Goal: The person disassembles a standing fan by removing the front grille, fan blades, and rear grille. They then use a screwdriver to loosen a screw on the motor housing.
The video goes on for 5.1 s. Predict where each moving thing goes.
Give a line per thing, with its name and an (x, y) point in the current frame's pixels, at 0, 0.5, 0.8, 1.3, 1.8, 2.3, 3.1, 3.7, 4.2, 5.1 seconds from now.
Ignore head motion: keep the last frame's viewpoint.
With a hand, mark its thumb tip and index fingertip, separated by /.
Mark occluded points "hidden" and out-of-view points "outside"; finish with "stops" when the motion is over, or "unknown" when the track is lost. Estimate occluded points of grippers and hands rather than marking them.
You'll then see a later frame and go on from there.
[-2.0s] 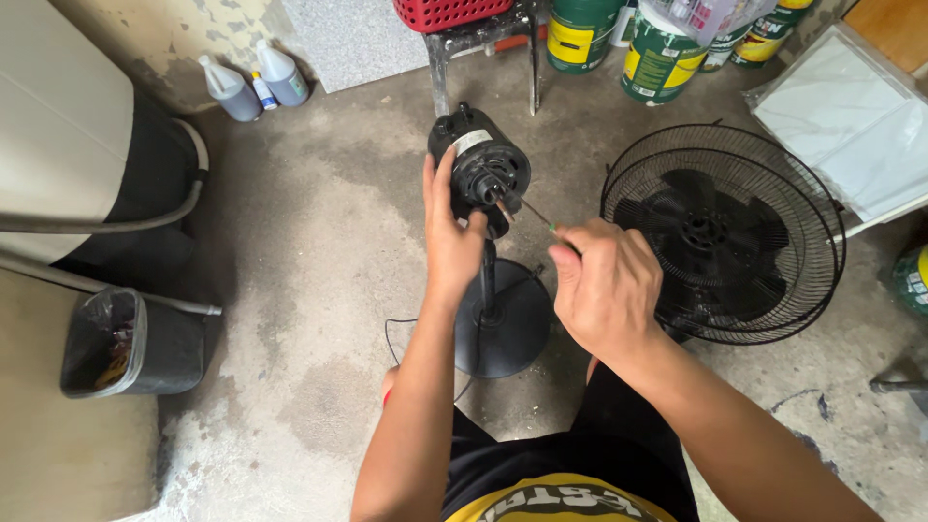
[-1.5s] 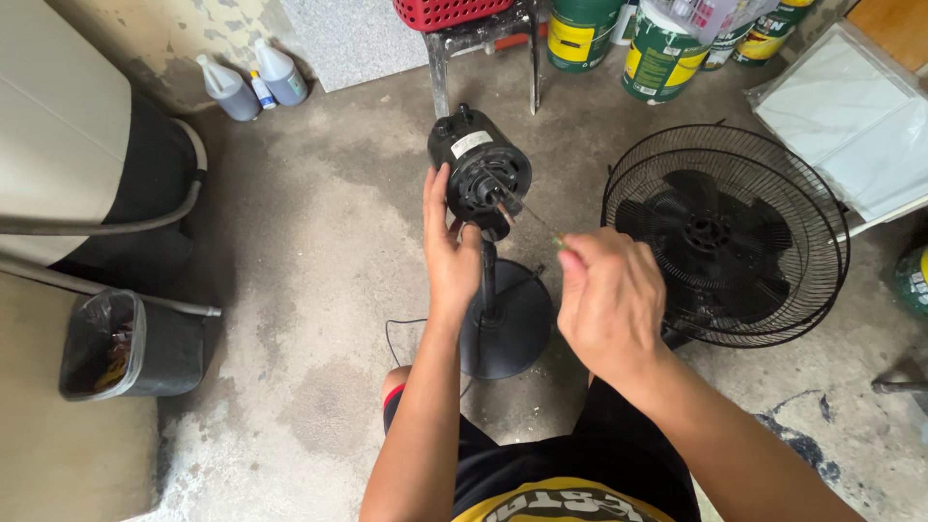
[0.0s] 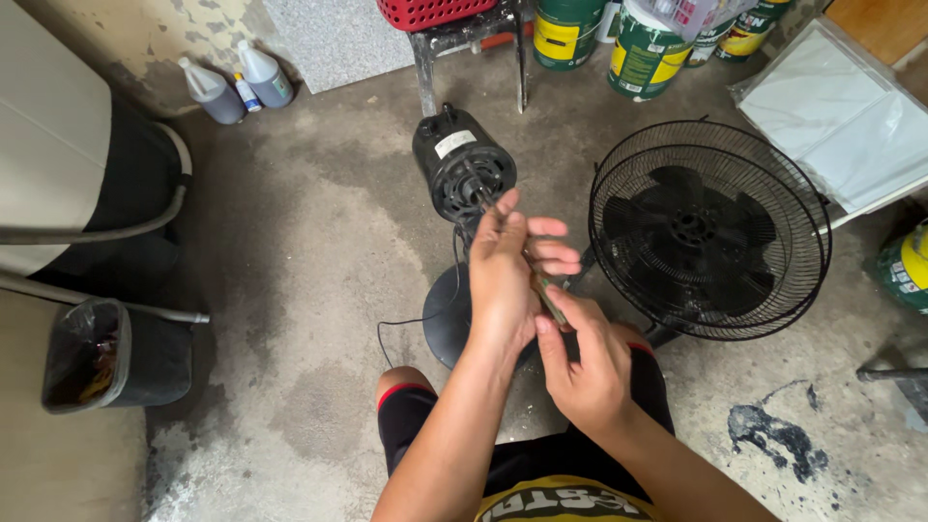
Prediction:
green-handled screwdriver: (534, 280) (615, 257) (590, 250) (580, 289) hidden hidden hidden (561, 244) (551, 240) (463, 358)
blue and yellow WD-40 spray can: hidden hidden hidden hidden (669, 245) (686, 195) (708, 205) stops
left hand: (512, 216)/(517, 193) (151, 407)/(163, 346) (144, 490)/(164, 444) (209, 461)/(218, 447) (571, 261)/(585, 272) (473, 320)/(488, 321) (492, 243)/(440, 188) (465, 211)/(439, 151) (464, 213)/(441, 154) (478, 263)/(497, 273)
right hand: (542, 316)/(558, 288) (633, 305)/(649, 281) (623, 294)/(634, 271) (651, 286)/(643, 275) (633, 263)/(646, 250) (658, 211)/(689, 197) (716, 273)/(705, 271) (571, 254)/(578, 240) (558, 253)/(567, 241) (548, 285)/(542, 266)

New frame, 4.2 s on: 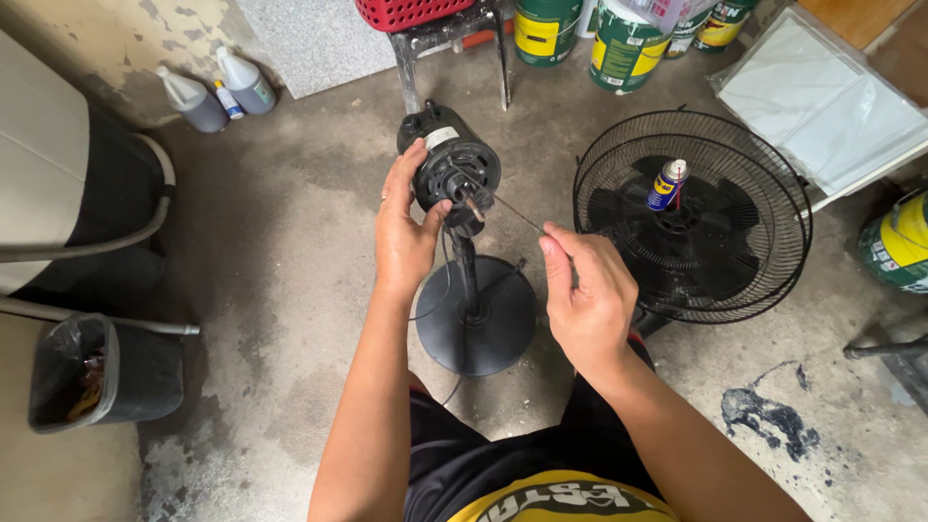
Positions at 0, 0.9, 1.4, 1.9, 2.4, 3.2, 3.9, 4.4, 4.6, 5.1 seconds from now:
green-handled screwdriver: (535, 226) (455, 354) (470, 318) (470, 318) (510, 358) (759, 360) (551, 274) (526, 266) (523, 264) (503, 264)
left hand: (450, 209)/(424, 150) (466, 260)/(485, 268) (407, 312)/(418, 311) (446, 300)/(437, 284) (484, 364)/(476, 349) (454, 262)/(412, 214) (448, 206)/(413, 151) stops
right hand: (544, 242)/(551, 229) (536, 276)/(530, 259) (528, 279)/(516, 289) (506, 328)/(501, 314) (514, 357)/(515, 349) (623, 331)/(635, 307) (512, 281)/(527, 271) (511, 281)/(524, 271) (507, 284)/(521, 276) (495, 284)/(501, 276)

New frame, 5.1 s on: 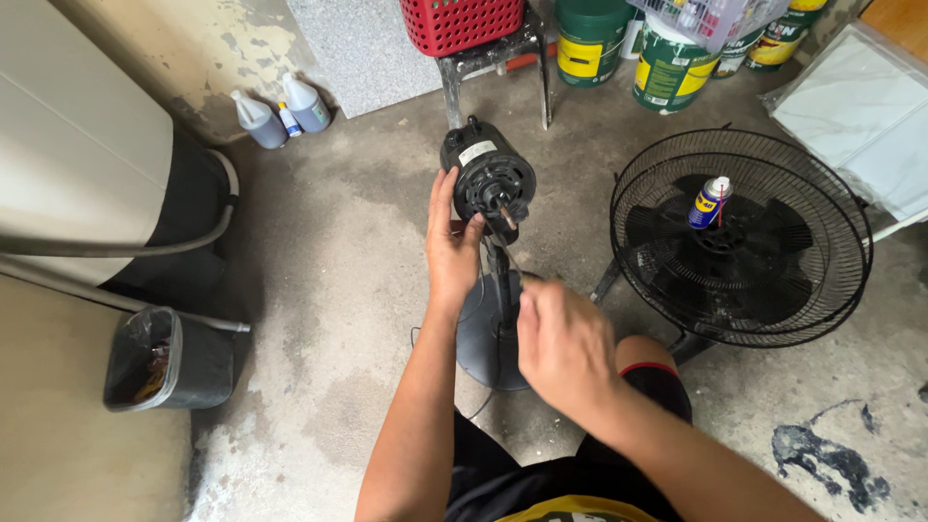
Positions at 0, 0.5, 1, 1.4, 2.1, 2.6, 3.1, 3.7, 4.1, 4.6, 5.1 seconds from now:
left hand: (481, 219)/(453, 168) (482, 219)/(457, 168) (478, 224)/(455, 172) (467, 225)/(475, 242) (479, 226)/(496, 236) (480, 223)/(491, 232) (475, 230)/(486, 226) (472, 228)/(483, 219) (471, 223)/(477, 216) stops
right hand: (523, 299)/(529, 291) (520, 287)/(534, 281) (520, 299)/(519, 295) (522, 303)/(514, 285) (502, 300)/(519, 298) (519, 316)/(514, 304) (501, 307)/(531, 286) (514, 298)/(515, 292) (504, 299)/(516, 288) (501, 302)/(517, 278) (513, 286)/(516, 267)

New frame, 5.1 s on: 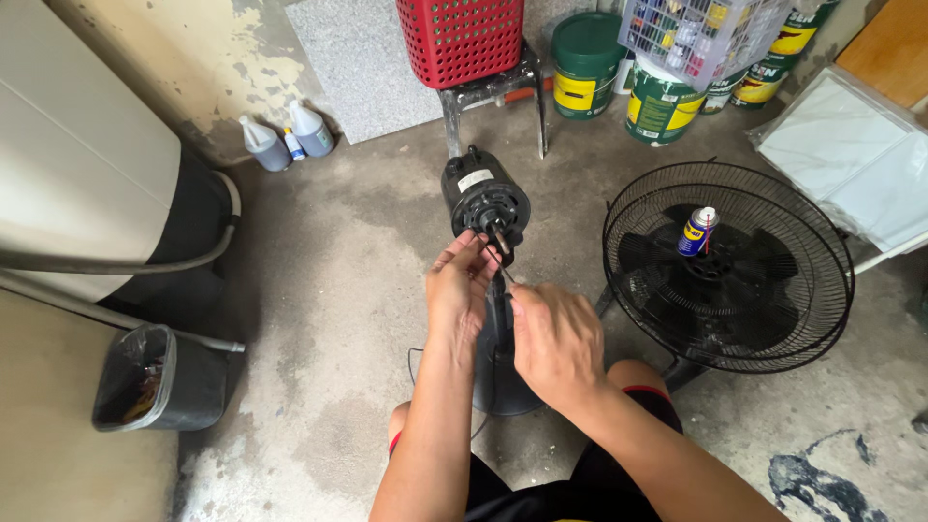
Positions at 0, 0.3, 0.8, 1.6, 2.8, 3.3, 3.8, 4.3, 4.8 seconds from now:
green-handled screwdriver: (510, 281) (514, 282) (516, 285) (528, 310) (559, 298) (562, 309) (551, 309) (560, 311) (543, 299)
left hand: (472, 241)/(472, 233) (470, 242)/(472, 236) (466, 249)/(471, 239) (458, 248)/(462, 241) (497, 255)/(508, 245) (498, 259)/(503, 249) stops
right hand: (513, 302)/(516, 283) (517, 299)/(523, 284) (524, 307)/(528, 295) (543, 335)/(538, 317) (569, 318)/(573, 305) (574, 324)/(574, 308) (563, 325)/(557, 314) (570, 325)/(570, 308) (547, 324)/(548, 304)

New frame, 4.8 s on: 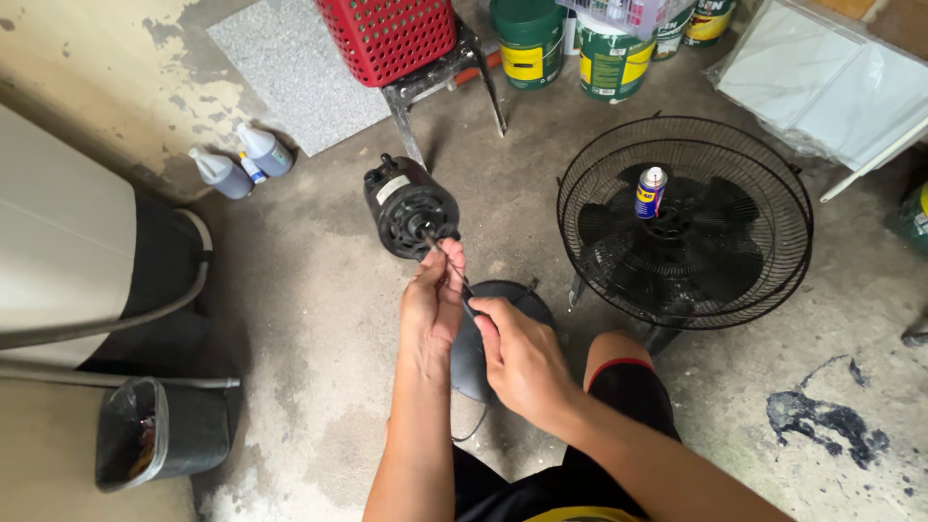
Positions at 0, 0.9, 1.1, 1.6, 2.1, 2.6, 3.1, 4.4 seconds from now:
right hand: (478, 319)/(476, 298) (475, 312)/(484, 301) (506, 315)/(485, 300) (474, 316)/(475, 315) (479, 320)/(483, 317) (471, 323)/(485, 305) (476, 311)/(492, 299) (479, 307)/(486, 290)

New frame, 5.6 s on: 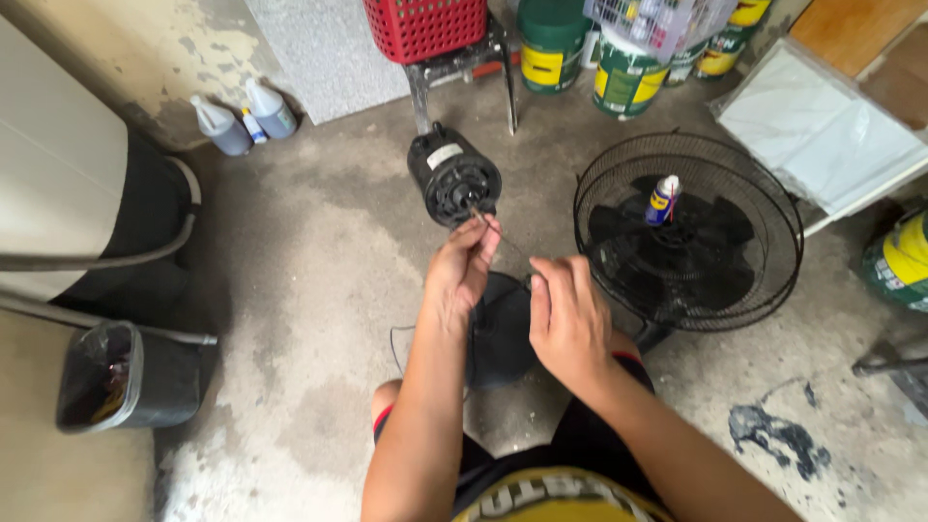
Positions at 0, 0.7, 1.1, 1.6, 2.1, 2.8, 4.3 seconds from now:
green-handled screwdriver: (528, 262) (532, 263) (526, 264) (522, 258) (526, 258) (533, 274) (538, 233)
left hand: (478, 225)/(484, 216) (482, 232)/(489, 219) (478, 225)/(485, 218) (475, 226)/(483, 218) (475, 226)/(481, 218) (456, 217)/(474, 216) (485, 204)/(484, 195)
right hand: (537, 280)/(537, 260) (543, 282)/(543, 259) (535, 283)/(533, 263) (534, 281)/(531, 260) (533, 276)/(537, 259) (546, 286)/(547, 274) (550, 251)/(551, 235)

